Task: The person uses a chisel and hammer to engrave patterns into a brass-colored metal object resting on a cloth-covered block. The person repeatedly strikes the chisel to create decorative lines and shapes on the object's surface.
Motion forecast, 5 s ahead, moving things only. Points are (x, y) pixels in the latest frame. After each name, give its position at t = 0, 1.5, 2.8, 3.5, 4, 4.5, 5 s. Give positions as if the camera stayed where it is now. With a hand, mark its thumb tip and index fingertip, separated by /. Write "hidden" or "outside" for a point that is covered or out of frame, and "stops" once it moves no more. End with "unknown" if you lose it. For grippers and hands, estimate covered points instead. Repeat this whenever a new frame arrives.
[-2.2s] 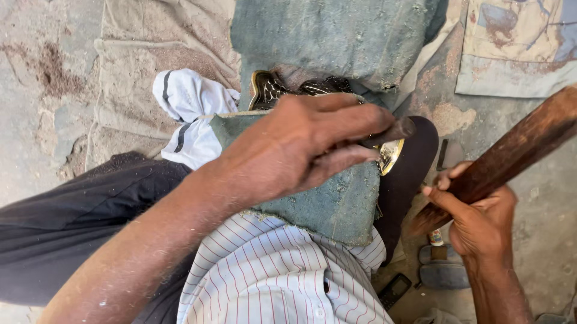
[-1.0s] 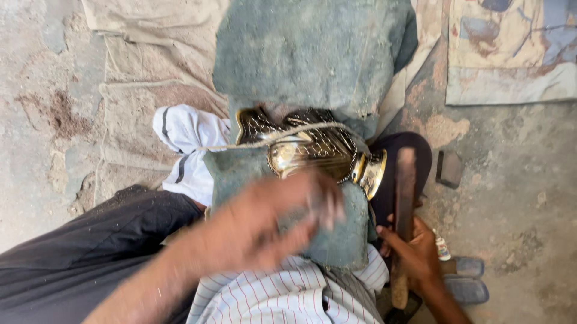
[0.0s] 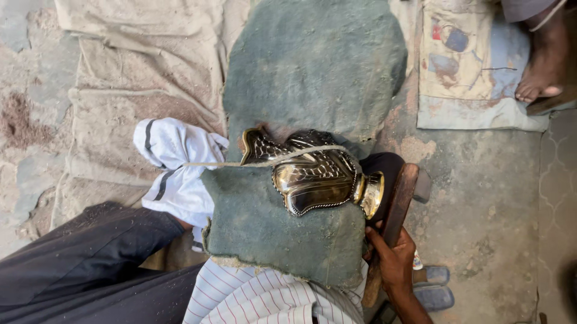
wooden mallet stick: (391, 232) (469, 198) (439, 158) (468, 135) (458, 145) (464, 135) (478, 160)
right hand: (370, 230)/(375, 226) (411, 225)/(426, 207) (445, 201)/(446, 179) (435, 196)/(438, 178) (436, 188)/(442, 172) (440, 190)/(443, 175) (440, 189)/(449, 175)

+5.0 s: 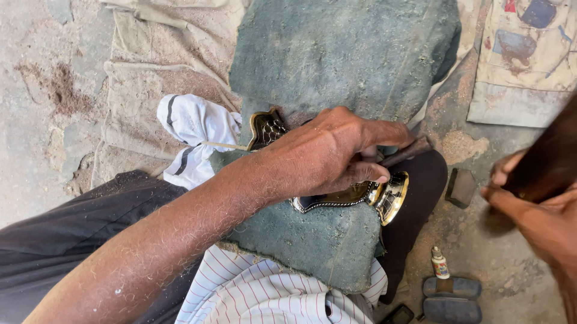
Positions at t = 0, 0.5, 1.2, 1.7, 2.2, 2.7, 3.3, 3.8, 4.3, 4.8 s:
wooden mallet stick: (543, 162) (494, 147) (534, 164) (472, 146) (527, 163) (535, 134) (532, 179) (489, 143) (533, 160) (522, 120)
metal chisel: (404, 154) (400, 156) (396, 151) (396, 152) (394, 153) (391, 151) (386, 150) (381, 150) (378, 147) (376, 146)
left hand: (395, 182)/(417, 133) (388, 181)/(411, 133) (386, 180)/(407, 131) (383, 177)/(403, 130) (375, 179)/(394, 134) (372, 178)/(390, 132) (372, 180)/(393, 129) (372, 179)/(394, 130) (365, 177)/(384, 131) (363, 174)/(382, 124)
right hand: (487, 191)/(500, 177) (494, 189)/(504, 175) (481, 185)/(493, 168) (476, 181)/(491, 163) (480, 185)/(492, 165) (491, 190)/(501, 169) (495, 192)/(499, 181) (493, 182)/(505, 165) (489, 182)/(497, 158) (484, 173)/(491, 150)

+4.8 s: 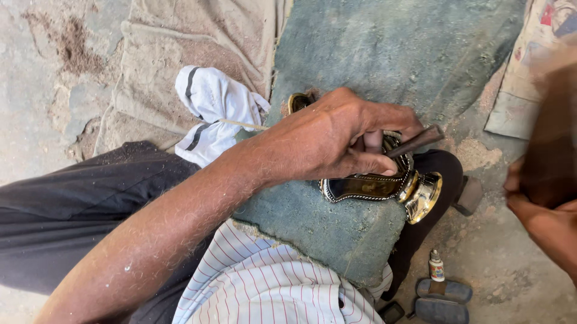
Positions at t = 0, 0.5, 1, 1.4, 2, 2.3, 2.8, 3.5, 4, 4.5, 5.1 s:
wooden mallet stick: (552, 135) (543, 129) (547, 178) (549, 177) (536, 112) (558, 149) (496, 138) (514, 112) (558, 167) (564, 177) (488, 177)
metal chisel: (413, 144) (407, 141) (404, 138) (399, 138) (391, 139) (390, 136) (383, 138) (382, 136) (379, 134) (370, 132) (344, 134)
left hand: (396, 172)/(421, 123) (395, 172)/(421, 121) (389, 169)/(417, 122) (388, 167)/(414, 120) (379, 168)/(401, 126) (381, 166)/(408, 121) (378, 166)/(400, 125) (371, 164)/(391, 123) (368, 166)/(388, 123) (362, 162)/(380, 118) (354, 164)/(348, 142)
right hand: (503, 184)/(515, 162) (512, 192)/(517, 171) (513, 188)/(516, 176) (502, 187)/(518, 164) (503, 177)/(513, 169) (510, 171)/(506, 170) (520, 174)/(522, 163) (508, 165)/(512, 145) (512, 165)/(515, 144) (513, 150)/(517, 127) (444, 206)/(460, 180)

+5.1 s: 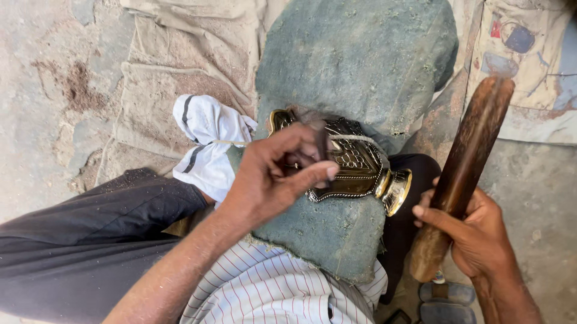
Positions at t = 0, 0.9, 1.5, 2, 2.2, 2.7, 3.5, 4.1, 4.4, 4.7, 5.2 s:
wooden mallet stick: (462, 176) (401, 120) (485, 138) (447, 197) (502, 196) (418, 117) (474, 58) (532, 179) (499, 125) (482, 115) (447, 86)
metal chisel: (322, 146) (344, 152) (387, 152) (401, 182) (359, 149) (342, 147) (330, 158) (352, 142) (380, 150) (371, 149) (332, 148)
left hand: (333, 172)/(326, 153) (357, 172)/(337, 156) (384, 177)/(384, 144) (388, 196)/(408, 172) (371, 168)/(361, 151) (351, 168)/(335, 146) (346, 171)/(316, 178) (358, 168)/(355, 138) (372, 173)/(382, 135) (368, 172)/(374, 139) (344, 170)/(326, 159)
right hand: (426, 207)/(438, 181) (462, 126)/(448, 102) (478, 203)/(478, 178) (447, 232)/(458, 217) (453, 221)/(463, 202) (485, 132)/(461, 109) (485, 128)/(461, 110) (495, 144)/(501, 133) (459, 206)/(469, 185) (456, 189)/(461, 172) (437, 150)/(441, 122)

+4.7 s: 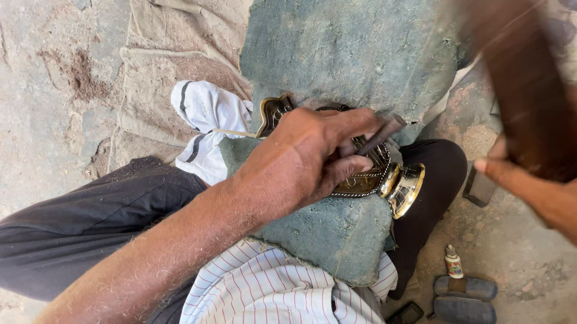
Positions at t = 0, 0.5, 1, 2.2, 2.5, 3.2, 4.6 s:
wooden mallet stick: (523, 90) (479, 57) (487, 39) (561, 198) (488, 206) (527, 232) (539, 216)
metal chisel: (379, 138) (334, 136) (333, 136) (410, 158) (411, 167) (380, 140) (418, 167)
left hand: (375, 164)/(382, 125) (348, 161)/(327, 148) (356, 155)/(333, 145) (389, 187)/(414, 144) (390, 194)/(422, 155) (386, 170)/(384, 142) (396, 197)/(419, 157)
right hand: (483, 176)/(491, 157) (462, 134)/(469, 101) (490, 112)/(506, 78) (479, 242)/(492, 238) (472, 257)/(487, 244) (469, 244)/(482, 231) (481, 220)/(502, 204)

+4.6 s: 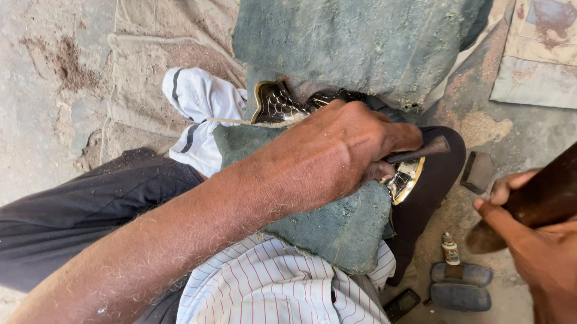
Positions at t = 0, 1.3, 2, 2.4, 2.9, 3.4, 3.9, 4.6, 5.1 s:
wooden mallet stick: (536, 200) (555, 83) (423, 75) (420, 95) (439, 89) outside (451, 80) (495, 163) (455, 176)
metal chisel: (417, 150) (343, 114) (320, 126) (321, 140) (322, 142) (347, 108) (359, 115) (360, 105) (192, 141)
left hand: (395, 182)/(418, 141) (353, 150)/(336, 120) (340, 149)/(316, 142) (340, 152)/(312, 156) (341, 156)/(313, 161) (357, 140)/(339, 110) (363, 142)/(350, 121) (360, 136)/(355, 113) (207, 146)/(201, 145)
right hand: (479, 206)/(500, 189) (510, 162)/(519, 163) (504, 82)/(450, 46) (468, 68)/(437, 29) (492, 92)/(484, 76) (534, 105)/(545, 104) (486, 105)/(491, 94) (452, 196)/(469, 176) (423, 181)/(439, 169)

